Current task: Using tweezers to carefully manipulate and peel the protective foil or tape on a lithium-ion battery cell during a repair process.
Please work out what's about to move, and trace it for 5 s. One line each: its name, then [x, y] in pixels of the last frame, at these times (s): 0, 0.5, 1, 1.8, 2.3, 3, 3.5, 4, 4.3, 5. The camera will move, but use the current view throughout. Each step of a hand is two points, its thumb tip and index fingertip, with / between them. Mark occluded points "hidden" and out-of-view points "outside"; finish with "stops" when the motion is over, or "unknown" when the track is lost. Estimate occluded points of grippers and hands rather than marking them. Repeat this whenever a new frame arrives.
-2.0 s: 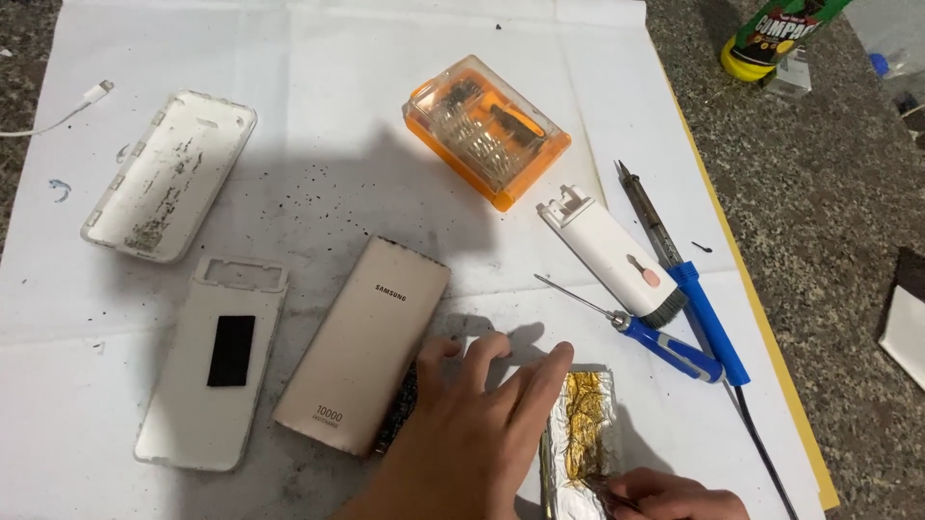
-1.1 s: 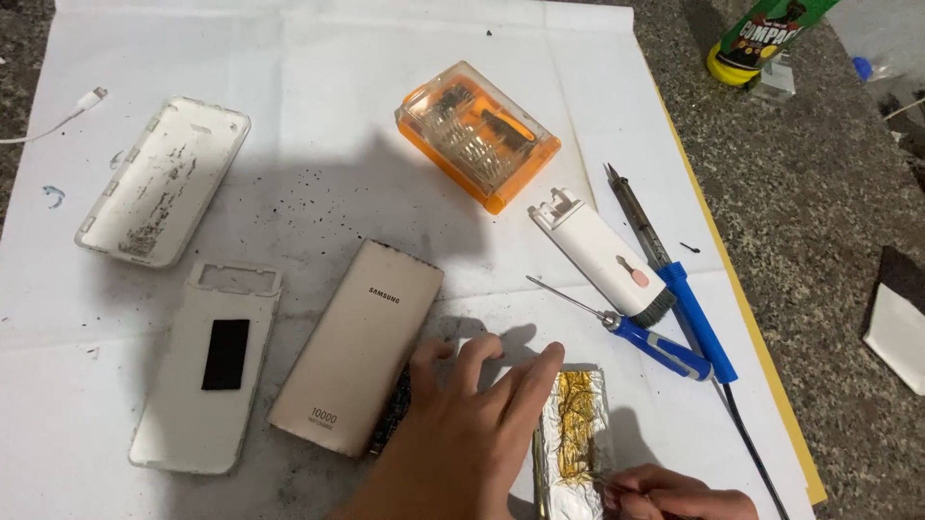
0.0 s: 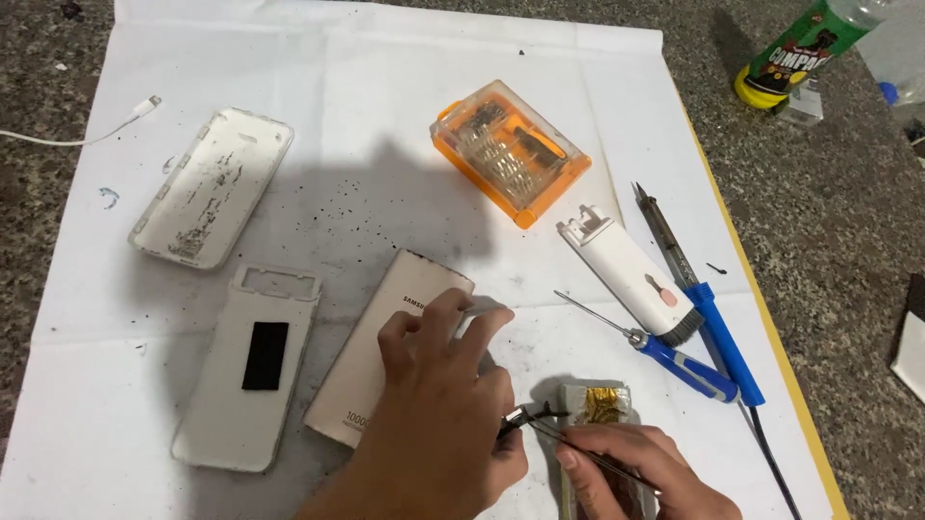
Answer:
metal tweezers: [596, 458] [595, 462] [602, 462] [684, 483] [656, 502] [662, 507] [645, 498] [650, 481] [650, 478] [624, 488]
left hand: [505, 434]/[482, 423] [507, 438]/[484, 420] [503, 432]/[484, 428] [510, 434]/[496, 412] [626, 501]/[609, 384] [566, 418]/[599, 384] [568, 410]/[594, 383] stops
right hand: [559, 445]/[564, 434] [561, 453]/[571, 439] [564, 448]/[569, 436] [648, 472]/[656, 453] [640, 500]/[642, 493] [616, 481]/[614, 469] [628, 484]/[617, 477] [648, 473]/[638, 470] [630, 465]/[626, 457] [598, 471]/[607, 470]

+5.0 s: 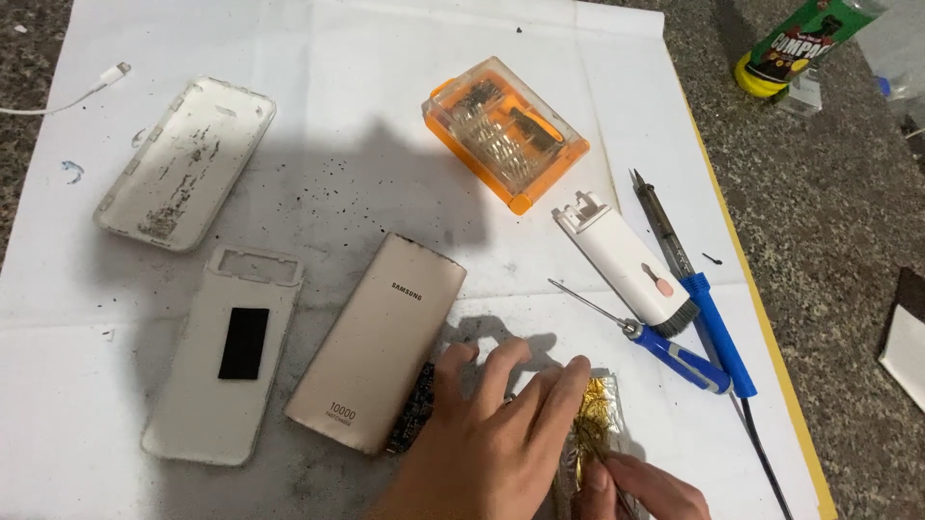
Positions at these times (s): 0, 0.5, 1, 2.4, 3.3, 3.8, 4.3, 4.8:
metal tweezers: [613, 480] [616, 474] [621, 476] [617, 477] [612, 469] [665, 473] [670, 461] [669, 462]
right hand: [587, 462]/[595, 462] [599, 468]/[601, 454] [605, 465]/[600, 470] [600, 479]/[597, 456] [570, 496]/[587, 445] [620, 446]/[631, 440] [627, 437]/[648, 439] [630, 434]/[646, 436]

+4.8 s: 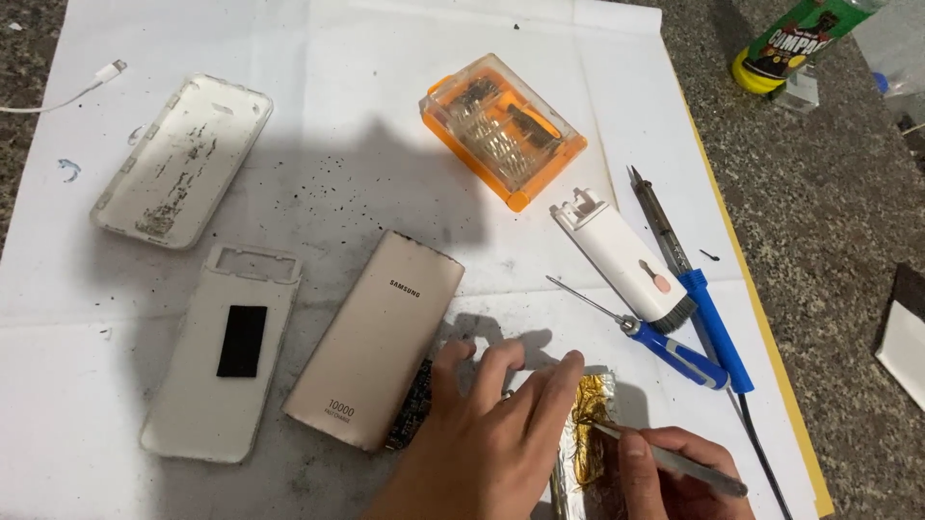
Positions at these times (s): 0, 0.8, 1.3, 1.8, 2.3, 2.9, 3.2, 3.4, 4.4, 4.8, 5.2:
metal tweezers: [668, 458] [634, 477] [656, 478] [665, 471] [634, 473] [641, 477] [650, 481] [655, 480] [639, 480] [644, 481] [633, 476]
right hand: [629, 430]/[645, 432] [606, 447]/[603, 444] [614, 440]/[604, 430] [627, 436]/[639, 449] [608, 445]/[622, 456] [611, 448]/[622, 461] [614, 449]/[616, 447] [622, 446]/[633, 460] [605, 459]/[594, 447] [619, 460]/[624, 460] [606, 459]/[627, 462]

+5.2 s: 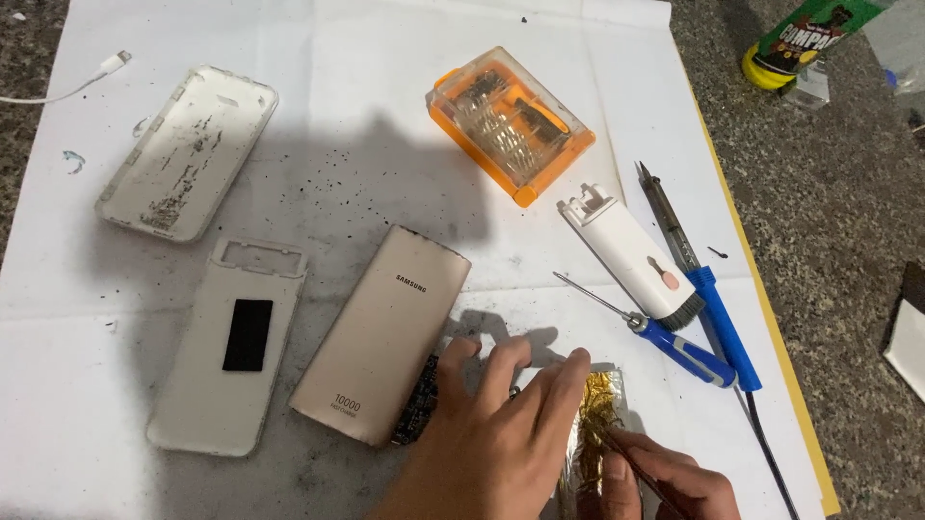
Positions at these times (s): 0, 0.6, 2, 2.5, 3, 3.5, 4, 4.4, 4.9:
metal tweezers: [640, 474] [650, 480] [686, 471] [686, 419] [688, 414] [689, 416] [714, 415] [733, 419] [698, 414]
left hand: [563, 396]/[584, 363] [561, 395]/[584, 363] [561, 404]/[585, 364] [566, 402]/[588, 355] [566, 403]/[589, 355] [561, 397]/[590, 356] [567, 417]/[590, 359] outside [632, 480]/[621, 356]
right hand: [613, 456]/[634, 459] [606, 445]/[619, 451] [636, 437]/[659, 435] [649, 387]/[641, 392] [647, 386]/[638, 397] [649, 391]/[639, 398] [685, 390]/[675, 393] [716, 395]/[700, 399] [665, 405]/[662, 396]

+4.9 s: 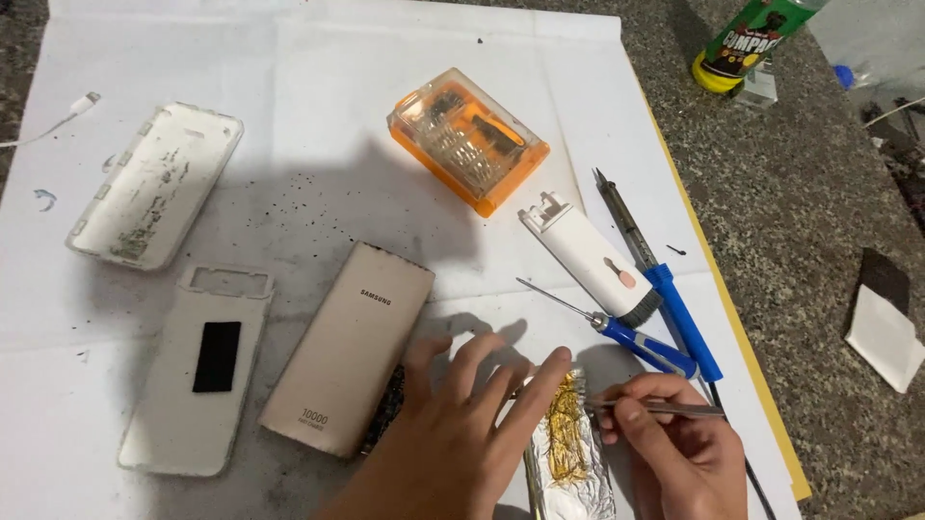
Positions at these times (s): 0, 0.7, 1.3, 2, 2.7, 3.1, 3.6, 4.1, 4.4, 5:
metal tweezers: [656, 407] [661, 437] [659, 436] [660, 438] [643, 462] [642, 468] stops
left hand: [569, 471]/[565, 355] [525, 411]/[554, 360] [526, 414]/[555, 361] [528, 409]/[557, 362] [523, 409]/[556, 362] [528, 404]/[553, 359] [531, 409]/[554, 360] [527, 398]/[553, 360] [532, 400]/[554, 360] [526, 406]/[552, 361]
right hand: [625, 401]/[623, 393] [623, 425]/[637, 439] [616, 419]/[624, 440] [618, 421]/[611, 441] [593, 463]/[616, 467] [587, 466]/[621, 474] [592, 463]/[622, 472] [583, 467]/[611, 474] [588, 464]/[611, 472] [578, 472]/[600, 474]

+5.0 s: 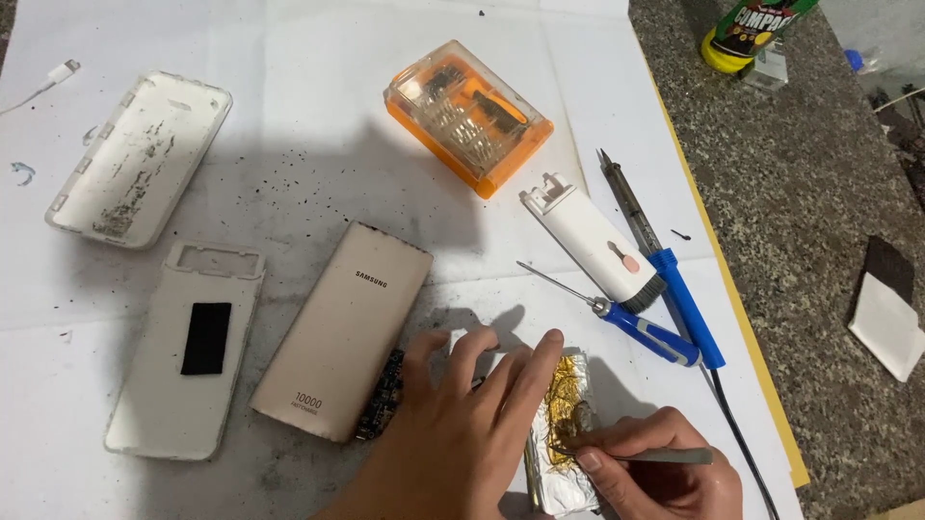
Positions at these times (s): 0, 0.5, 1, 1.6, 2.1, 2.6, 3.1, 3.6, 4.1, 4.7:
metal tweezers: [640, 455] [641, 460] [685, 417] [683, 409] [699, 413] [594, 447] [569, 430] [653, 452] [641, 401] [657, 439]
left hand: [528, 391]/[555, 345] [527, 388]/[556, 345] [516, 384]/[555, 341] [525, 402]/[553, 339] [466, 418]/[446, 388] [465, 411]/[443, 392] [466, 415]/[435, 398] [463, 415]/[434, 404] [468, 420]/[448, 410] [466, 392]/[442, 394]
right hand: [579, 458]/[601, 460] [574, 458]/[596, 456] [642, 400]/[658, 406] [636, 388]/[658, 398] [670, 390]/[670, 399] [545, 429]/[566, 421] [541, 425]/[559, 418] [607, 421]/[624, 412] [634, 443]/[629, 405] [635, 435]/[641, 414]

